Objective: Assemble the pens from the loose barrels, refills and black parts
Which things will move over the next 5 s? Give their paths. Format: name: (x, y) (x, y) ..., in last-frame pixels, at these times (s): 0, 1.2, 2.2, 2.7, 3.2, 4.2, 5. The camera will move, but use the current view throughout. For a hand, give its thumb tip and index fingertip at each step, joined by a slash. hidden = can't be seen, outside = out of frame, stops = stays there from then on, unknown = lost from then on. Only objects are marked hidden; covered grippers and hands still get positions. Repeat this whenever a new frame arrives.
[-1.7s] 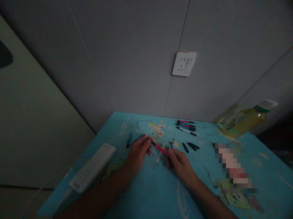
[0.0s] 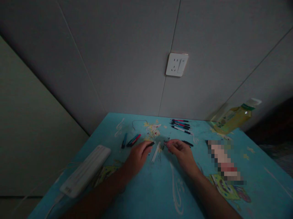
red pen with black grip: (146, 147) (152, 154) (154, 151) (156, 147) (154, 144) (155, 154) (154, 142)
small pen tip: (165, 144) (160, 152) (162, 151) (168, 146) hidden hidden hidden
left hand: (151, 148)/(154, 145) (154, 156)/(158, 152) (153, 154)/(158, 148) (151, 149)/(152, 149) (148, 142)/(148, 140) (153, 157)/(156, 153) (146, 142)/(143, 137)
right hand: (168, 144)/(167, 145) (160, 156)/(159, 153) (164, 152)/(164, 157) (167, 148)/(165, 145) (166, 148)/(164, 153) (159, 157)/(153, 157) (168, 147)/(165, 144)

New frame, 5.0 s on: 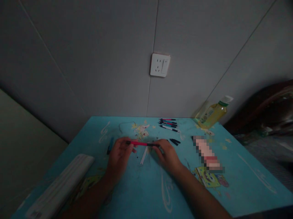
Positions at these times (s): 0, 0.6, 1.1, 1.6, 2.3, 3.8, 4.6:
red pen with black grip: (141, 144) (169, 130) stops
white pen refill: (144, 155) (144, 155) (144, 155) (144, 155) (144, 155) (143, 155) (146, 148)
left hand: (132, 145)/(129, 139) (141, 157)/(143, 156) (143, 159)/(144, 159) (144, 161)/(145, 160) (143, 159)/(142, 158) (141, 156)/(144, 156) (138, 150)/(138, 151)
right hand: (155, 147)/(152, 145) (177, 135)/(177, 134) (180, 132)/(179, 129) (174, 136)/(171, 132) (149, 158)/(144, 157) (144, 163)/(145, 163) (154, 149)/(152, 148)

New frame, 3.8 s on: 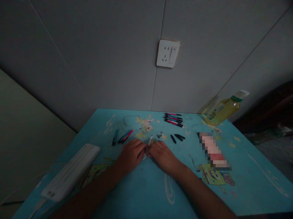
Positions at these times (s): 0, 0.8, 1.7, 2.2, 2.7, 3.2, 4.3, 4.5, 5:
white pen refill: (147, 148) (150, 141) (146, 143) (145, 143) (146, 143) (146, 144) (146, 143) (145, 144) (146, 145)
black pen grip section: (173, 139) hidden hidden hidden hidden hidden (173, 138) (174, 137) (155, 142)
left hand: (145, 149)/(148, 149) (142, 143)/(143, 145) (143, 146)/(145, 145) (141, 145)/(146, 144) (141, 146)/(147, 145) (141, 146)/(147, 145) (141, 148)/(148, 144) (144, 146)/(145, 147) (145, 147)/(146, 150)
right hand: (148, 156)/(149, 156) (159, 143)/(156, 142) (160, 144)/(160, 144) (159, 142)/(158, 143) (157, 144)/(156, 144) (158, 144)/(157, 144) (173, 139)/(176, 139) (175, 139)/(177, 140) (159, 144)/(157, 143)

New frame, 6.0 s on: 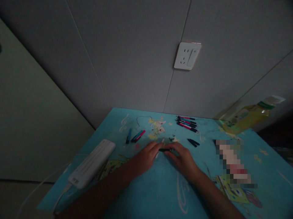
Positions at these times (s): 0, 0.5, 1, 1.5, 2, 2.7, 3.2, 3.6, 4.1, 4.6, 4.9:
black pen grip section: (164, 150) (165, 150) (161, 151) (161, 156) (163, 154) (163, 151) (164, 150) (163, 151) (162, 151) (162, 152) (164, 150)
left hand: (159, 152)/(166, 145) (159, 151)/(162, 148) (161, 155)/(164, 151) (159, 153)/(163, 144) (154, 143)/(157, 142) (157, 147)/(158, 139) (157, 148)/(158, 136) (158, 152)/(159, 135) (159, 151)/(160, 137) (158, 151)/(160, 135) (153, 145)/(156, 132)
right hand: (167, 153)/(165, 149) (167, 152)/(164, 149) (165, 154)/(160, 151) (162, 161)/(158, 158) (163, 158)/(158, 154) (164, 155)/(159, 148) (165, 154)/(160, 148) (164, 155)/(159, 148) (164, 154)/(162, 140) (162, 156)/(158, 145) (165, 154)/(159, 145)

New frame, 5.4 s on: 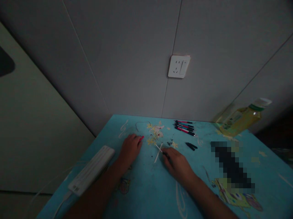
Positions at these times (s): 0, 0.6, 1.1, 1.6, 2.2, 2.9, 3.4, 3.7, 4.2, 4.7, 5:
red pen barrel: (140, 141) (141, 138) hidden hidden (151, 138) (150, 162) (151, 163) (154, 161) (158, 159) (157, 155) (151, 143)
left hand: (141, 142)/(140, 141) (143, 139)/(141, 138) (140, 133)/(144, 127) (150, 131)/(151, 129) (157, 143)/(157, 143) (158, 167)/(160, 169) (158, 168)/(162, 168) (157, 161)/(161, 159) (158, 160)/(160, 161) (158, 158)/(162, 154) (151, 146)/(155, 144)
right hand: (164, 156)/(160, 152) (164, 159)/(162, 156) (166, 160)/(163, 157) (165, 160)/(161, 157) (164, 159)/(160, 157) (162, 165)/(162, 165) (163, 166)/(162, 165) (167, 159)/(167, 159) (164, 163)/(161, 162) (163, 161)/(157, 157) (166, 160)/(167, 159)

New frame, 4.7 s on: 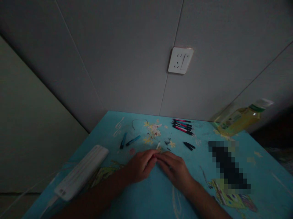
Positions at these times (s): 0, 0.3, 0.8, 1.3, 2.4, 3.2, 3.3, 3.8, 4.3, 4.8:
black pen grip section: (161, 159) (161, 159) (161, 153) (161, 153) (161, 155) (158, 151) (156, 150) (155, 147) (154, 152) (154, 153)
red pen barrel: (154, 156) (148, 143) (148, 150) (147, 149) (150, 156) (152, 153) (151, 152) (150, 150) (150, 152) (149, 154)
left hand: (155, 160)/(159, 155) (148, 146)/(152, 144) (152, 154)/(155, 149) (149, 151)/(151, 149) (153, 160)/(155, 155) (151, 156)/(155, 152) (152, 155)/(156, 151) (152, 152)/(155, 149) (154, 155)/(149, 158) (154, 157)/(154, 152)
right hand: (161, 163)/(154, 159) (164, 161)/(164, 160) (166, 156)/(162, 155) (165, 155)/(158, 149) (161, 159)/(159, 159) (172, 144)/(170, 142) (172, 143)/(170, 139) (172, 144)/(169, 143) (166, 152)/(163, 149) (163, 154)/(160, 154)

